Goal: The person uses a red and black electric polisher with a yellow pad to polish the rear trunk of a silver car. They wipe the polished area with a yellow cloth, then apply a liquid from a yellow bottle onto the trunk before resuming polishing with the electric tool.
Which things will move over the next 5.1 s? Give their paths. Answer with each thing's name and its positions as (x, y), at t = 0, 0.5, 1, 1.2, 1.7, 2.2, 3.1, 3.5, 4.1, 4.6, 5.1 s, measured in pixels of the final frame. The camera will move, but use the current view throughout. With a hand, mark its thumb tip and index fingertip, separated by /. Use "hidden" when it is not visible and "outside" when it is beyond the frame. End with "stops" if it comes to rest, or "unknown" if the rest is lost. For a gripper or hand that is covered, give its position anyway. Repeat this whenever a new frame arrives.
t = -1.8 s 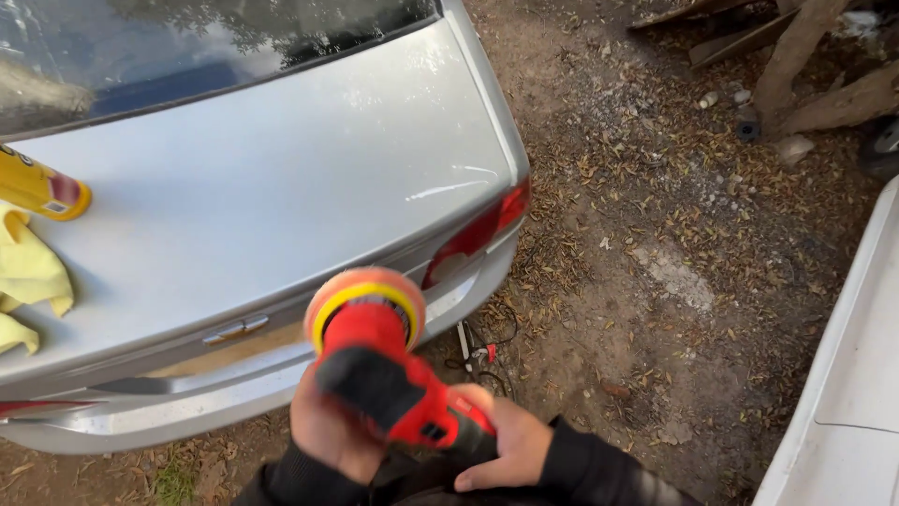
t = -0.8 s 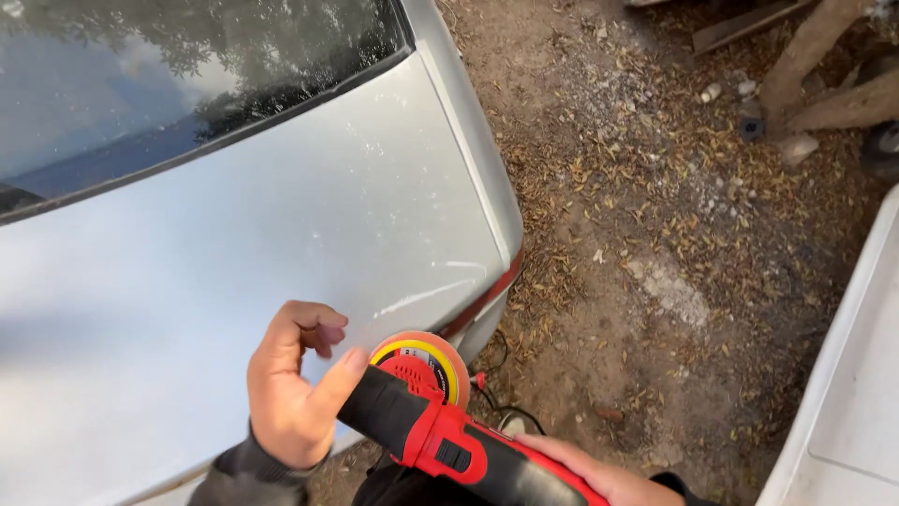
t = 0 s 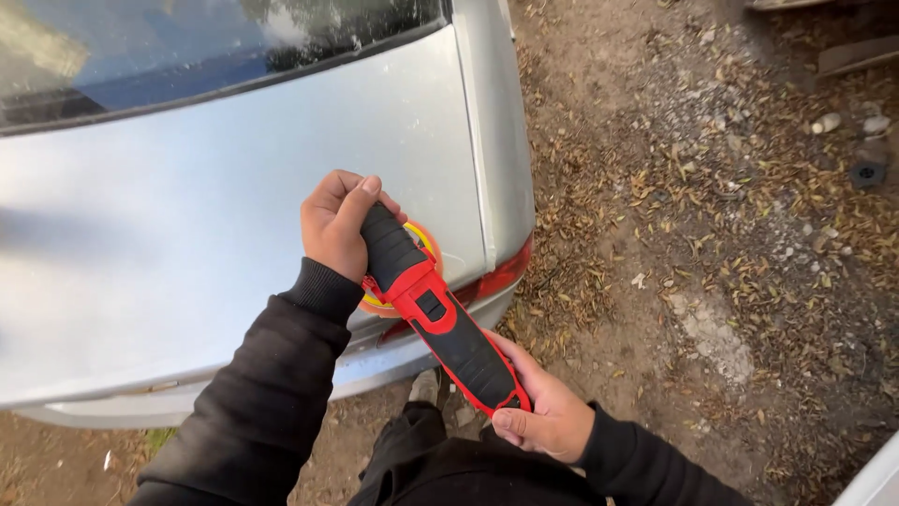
red and black electric polisher: (430, 305) (448, 294) (451, 290) (444, 283) (447, 284) (451, 291) (365, 326) (431, 312) (431, 321) (435, 321) (459, 271)
left hand: (374, 185)/(377, 200) (445, 254)/(400, 189) (464, 300)/(403, 177) (463, 296)/(405, 176) (462, 291)/(412, 176) (434, 226)/(417, 173) (330, 271)/(325, 237) (402, 249)/(395, 217) (407, 256)/(405, 225) (410, 255)/(408, 221) (445, 201)/(446, 177)
right hand: (492, 426)/(479, 336) (488, 408)/(497, 336) (503, 416)/(509, 336) (502, 428)/(489, 322) (483, 419)/(495, 328) (489, 382)/(484, 343) (422, 400)/(419, 373) (474, 394)/(467, 375) (475, 399)/(463, 378) (467, 407)/(456, 383) (486, 355)/(473, 344)

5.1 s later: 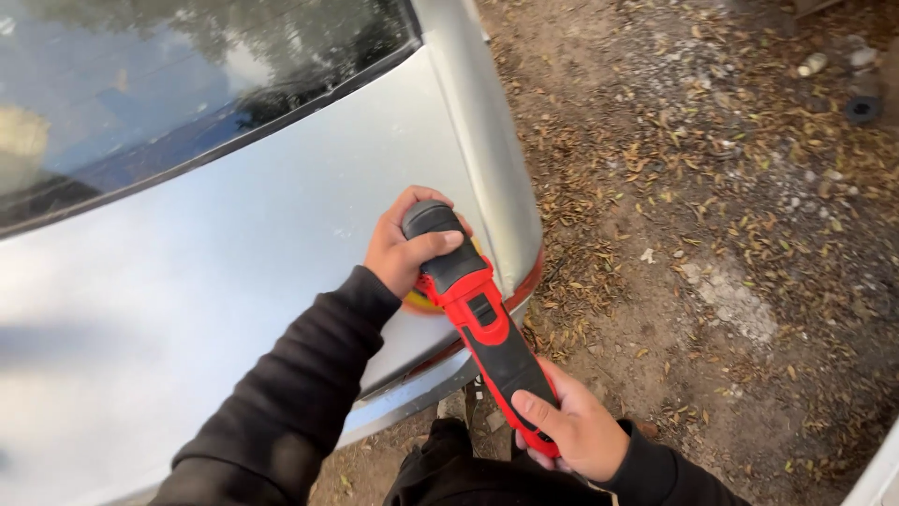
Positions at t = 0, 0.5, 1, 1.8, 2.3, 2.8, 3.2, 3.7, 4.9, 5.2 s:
red and black electric polisher: (476, 309) (347, 401) (451, 354) (382, 381) (429, 368) (468, 352) (424, 374) (371, 406) (475, 370) (466, 328)
left hand: (449, 240)/(444, 211) (279, 348)/(274, 312) (402, 296)/(395, 264) (336, 317)/(334, 282) (390, 300)/(391, 267) (440, 280)/(441, 253) (388, 304)/(389, 274) (314, 342)/(316, 306) (448, 293)/(452, 264) (437, 247)/(442, 223)
right hand: (520, 395)/(502, 378) (465, 498)/(438, 411) (522, 474)/(512, 415) (452, 495)/(435, 421) (489, 490)/(470, 428) (511, 482)/(489, 415) (479, 498)/(458, 429) outside/(427, 465) (512, 500)/(490, 435) (504, 454)/(486, 403)

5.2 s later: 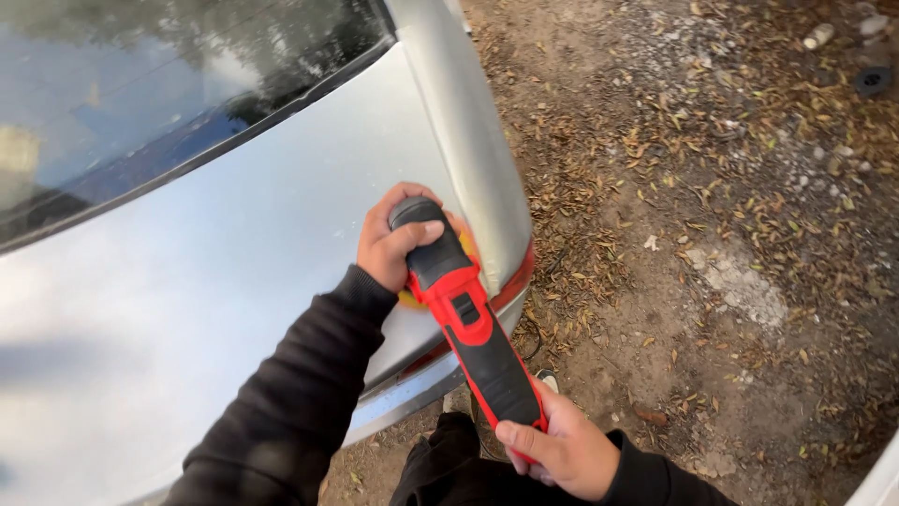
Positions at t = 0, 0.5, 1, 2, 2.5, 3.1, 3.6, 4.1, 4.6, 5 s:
red and black electric polisher: (462, 309) (376, 329) (397, 352) (440, 323) (397, 368) (452, 355) (473, 299) (374, 307) (396, 349) (489, 308)
left hand: (429, 228)/(434, 205) (327, 261)/(337, 232) (337, 293)/(336, 261) (374, 273)/(368, 246) (335, 311)/(334, 280) (415, 282)/(416, 254) (443, 223)/(447, 202) (326, 234)/(336, 208) (336, 288)/(341, 256) (455, 224)/(454, 206)
right hand: (503, 432)/(487, 383) (432, 445)/(415, 396) (474, 456)/(458, 402) (517, 412)/(501, 379) (474, 471)/(455, 407) (505, 477)/(482, 419) (512, 420)/(504, 403) (428, 422)/(423, 393) (467, 460)/(455, 418) (528, 426)/(520, 408)

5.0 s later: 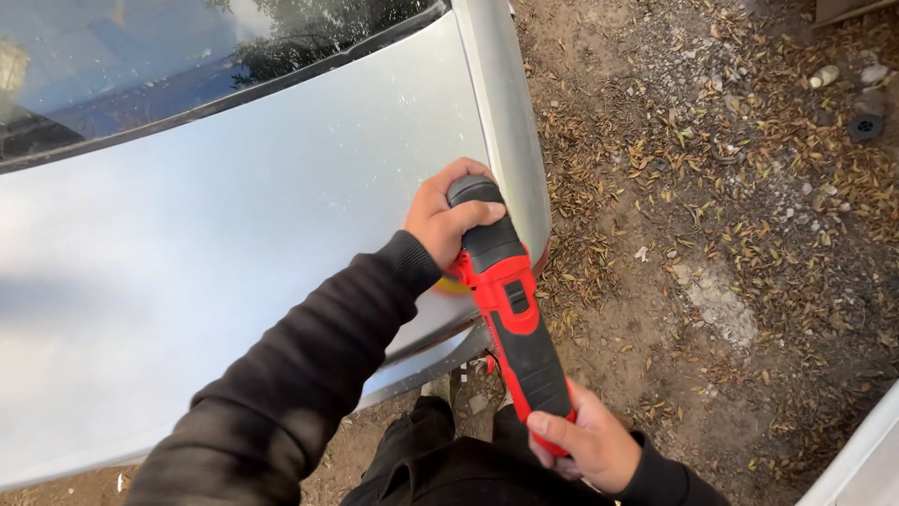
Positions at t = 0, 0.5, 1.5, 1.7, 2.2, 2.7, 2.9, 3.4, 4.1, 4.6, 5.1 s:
red and black electric polisher: (510, 299) (398, 353) (442, 369) (454, 364) (464, 304) (385, 296) (358, 334) (493, 317) (363, 355) (427, 346) (497, 313)
left hand: (490, 211)/(488, 192) (356, 280)/(365, 247) (409, 290)/(416, 260) (431, 283)/(439, 253) (445, 217)/(454, 194) (339, 216)/(351, 191) (301, 270)/(313, 237) (460, 237)/(462, 214) (305, 285)/(315, 252) (380, 273)/(385, 244) (471, 232)/(476, 210)
right hand: (534, 421)/(524, 403) (452, 475)/(437, 411) (485, 497)/(455, 432) (486, 497)/(464, 439) (484, 427)/(475, 409) (429, 416)/(426, 400) (429, 446)/(413, 406) (527, 439)/(515, 414) (434, 470)/(421, 429) (486, 468)/(463, 426) (531, 434)/(511, 379)

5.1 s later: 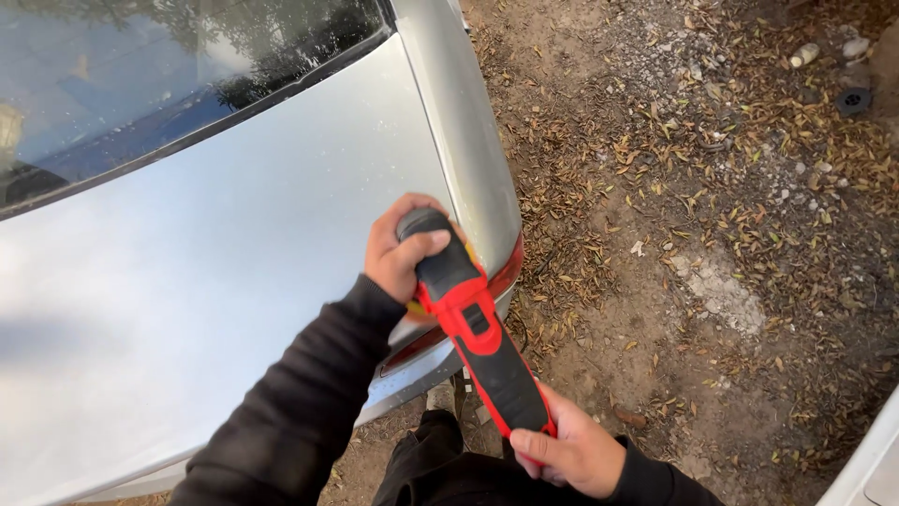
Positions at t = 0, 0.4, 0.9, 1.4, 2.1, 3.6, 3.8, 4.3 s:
red and black electric polisher: (472, 318) (426, 276) (375, 301) (402, 309) (440, 281) (393, 347) (418, 334) (484, 325)
left hand: (435, 238)/(441, 216) (390, 186)/(399, 166) (328, 219)/(340, 195) (352, 226)/(363, 202) (404, 189)/(413, 171) (338, 273)/(348, 245) (367, 255)/(378, 227) (450, 240)/(452, 220)
right hand: (514, 437)/(496, 382) (482, 405)/(464, 350) (436, 442)/(425, 378) (483, 477)/(447, 381) (498, 405)/(472, 354) (463, 457)/(443, 409) (483, 444)/(464, 398) (541, 418)/(508, 389)

